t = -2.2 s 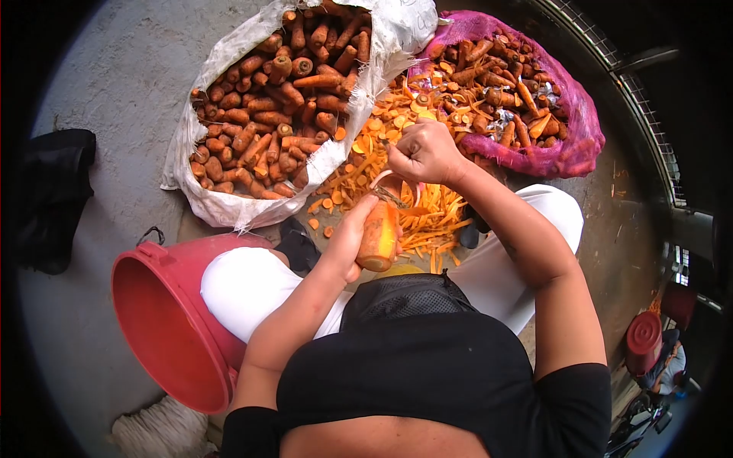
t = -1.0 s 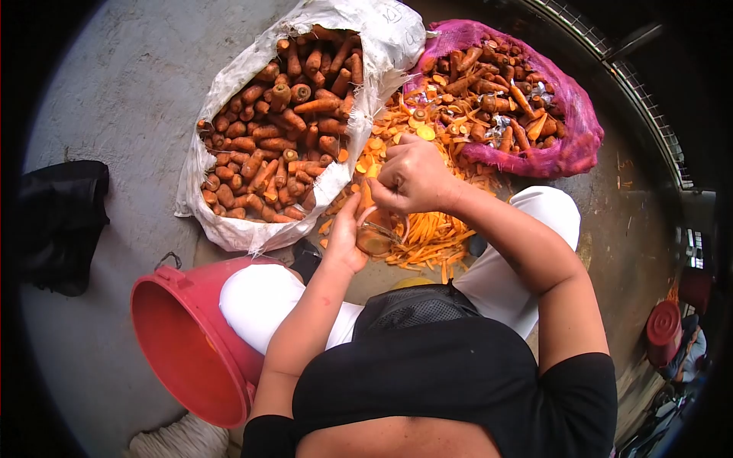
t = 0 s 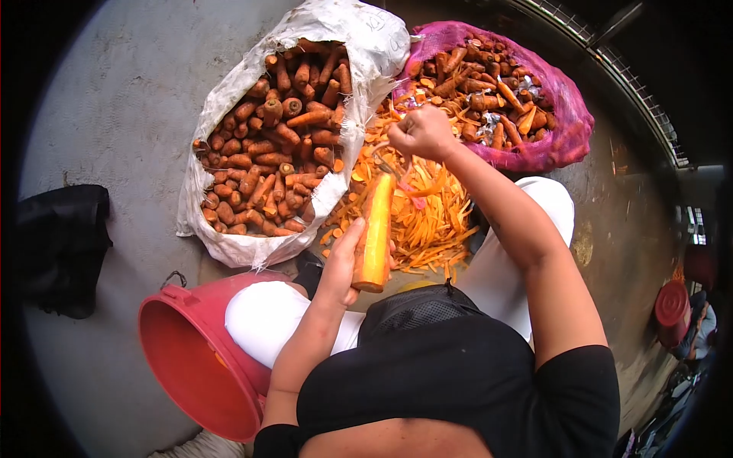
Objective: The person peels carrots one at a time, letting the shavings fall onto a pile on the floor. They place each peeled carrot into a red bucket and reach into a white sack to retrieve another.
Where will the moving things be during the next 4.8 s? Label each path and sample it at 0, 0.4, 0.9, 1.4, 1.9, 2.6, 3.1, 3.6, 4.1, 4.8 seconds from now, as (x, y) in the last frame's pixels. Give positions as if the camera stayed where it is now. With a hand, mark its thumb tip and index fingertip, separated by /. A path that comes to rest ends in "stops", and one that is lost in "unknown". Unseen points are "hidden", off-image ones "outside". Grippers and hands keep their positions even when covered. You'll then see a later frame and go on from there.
large carrot: (374, 232) (358, 220) (371, 219) (379, 231) (359, 217) (366, 217) (375, 237) (360, 222) stops
pink Y-shaped peeler: (393, 158) (385, 169) (382, 229) (390, 181) (381, 153) (380, 228) (382, 196) (393, 137) (374, 230) (375, 233)
left hand: (357, 220)/(385, 228) (338, 204)/(365, 205) (354, 201)/(377, 200) (359, 214)/(385, 217) (338, 203)/(368, 203) (351, 198)/(375, 196) (357, 215)/(383, 219) (339, 213)/(370, 212) (346, 197)/(372, 200) (345, 202)/(366, 199)
right hand: (391, 125)/(405, 140) (382, 137)/(399, 156) (370, 192)/(396, 199) (384, 148)/(401, 161) (389, 125)/(394, 141) (371, 191)/(399, 198) (378, 159)/(399, 170) (399, 110)/(413, 127) (365, 192)/(392, 199) (364, 194)/(392, 203)

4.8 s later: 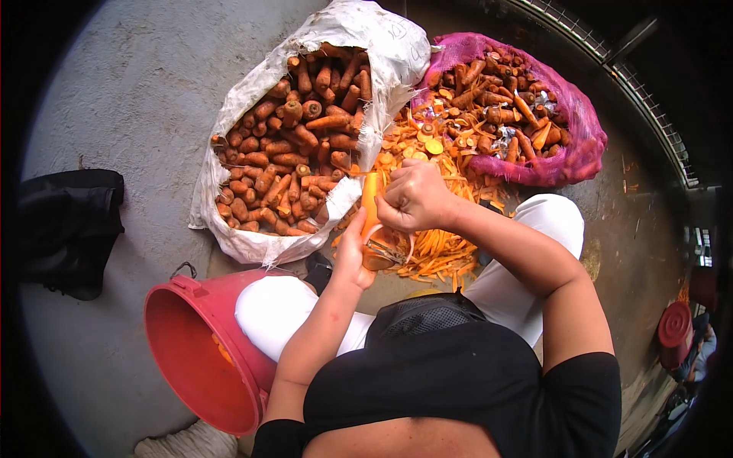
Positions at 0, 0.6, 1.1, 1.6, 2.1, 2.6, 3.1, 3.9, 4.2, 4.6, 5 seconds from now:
large carrot: (374, 223) (385, 233) (373, 222) (376, 222) (391, 234) (376, 222) (384, 240) (377, 221) (385, 229) (390, 233) (376, 224)
pink Y-shaped peeler: (389, 238) (413, 157) (392, 213) (392, 232) (417, 145) (391, 236) (397, 217) (390, 235) (391, 244) (419, 155) (392, 213)
left hand: (362, 207)/(382, 205) (371, 221)/(395, 230) (354, 199)/(378, 199) (360, 201)/(385, 201) (378, 218)/(401, 223) (360, 207)/(386, 210) (366, 215)/(389, 221) (363, 205)/(387, 208) (368, 208)/(394, 213) (374, 221)/(401, 230) (363, 206)/(386, 211)
right hand: (381, 200)/(408, 210) (414, 129)/(426, 145) (388, 171)/(409, 186) (386, 196)/(412, 206) (424, 120)/(438, 142) (383, 199)/(408, 209) (392, 179)/(415, 194) (381, 200)/(407, 208) (383, 206)/(409, 214) (422, 126)/(432, 144) (390, 175)/(407, 190)

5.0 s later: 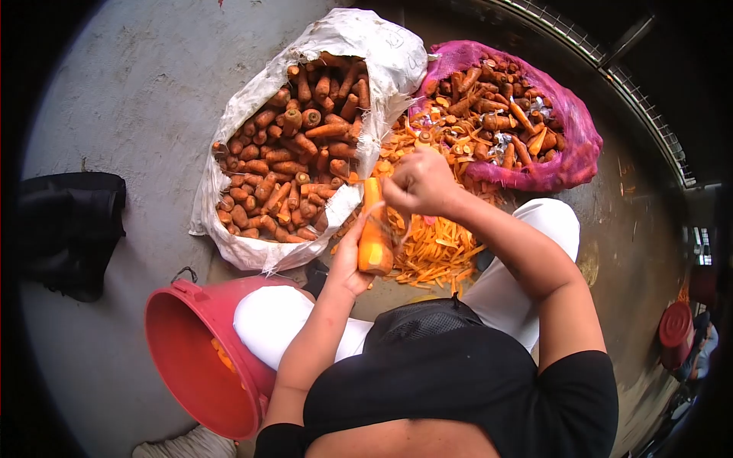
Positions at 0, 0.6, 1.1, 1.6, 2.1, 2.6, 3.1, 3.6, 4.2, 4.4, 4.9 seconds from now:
pink Y-shaped peeler: (389, 218) (390, 249) (395, 195) (398, 174) (390, 239) (389, 205) (404, 147) (390, 246) (393, 196) (412, 138) (384, 238)
left hand: (361, 212)/(384, 216) (367, 213)/(391, 219) (365, 221)/(390, 229) (342, 212)/(370, 209) (359, 208)/(387, 213) (361, 217)/(388, 226) (351, 220)/(382, 222) (363, 213)/(386, 213) (366, 223)/(389, 231) (367, 229)/(396, 232) (359, 206)/(383, 209)
right hand: (387, 181)/(404, 195) (382, 209)/(407, 220) (393, 158)/(410, 171) (399, 140)/(407, 159) (382, 203)/(407, 211) (389, 174)/(410, 184) (414, 123)/(416, 140) (382, 210)/(407, 218) (390, 159)/(404, 174) (421, 115)/(430, 134) (377, 203)/(401, 211)

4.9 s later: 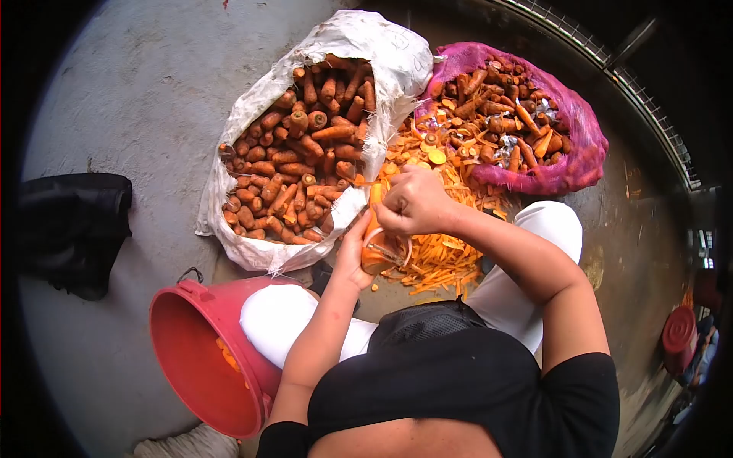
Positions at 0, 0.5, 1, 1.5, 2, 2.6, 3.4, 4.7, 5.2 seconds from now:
large carrot: (377, 232) (384, 244) (381, 239) (377, 230) (385, 244) (371, 235) (386, 245) (381, 241) (368, 245)
pink Y-shaped peeler: (388, 242) (397, 204) (413, 139) (391, 249) (397, 198) (393, 198) (402, 200) (423, 161) (379, 263)
left hand: (364, 210)/(387, 213) (371, 222)/(393, 230) (365, 228)/(395, 230) (363, 210)/(387, 213) (370, 224)/(393, 231) (356, 215)/(383, 217) (371, 226)/(396, 232) (364, 228)/(391, 235) (352, 226)/(376, 224)
right hand: (381, 207)/(405, 215) (394, 173)/(412, 184) (428, 119)/(433, 136) (384, 211)/(408, 220) (397, 164)/(410, 176) (393, 163)/(406, 180) (401, 167)/(412, 181) (429, 141)/(444, 159) (374, 228)/(399, 235)

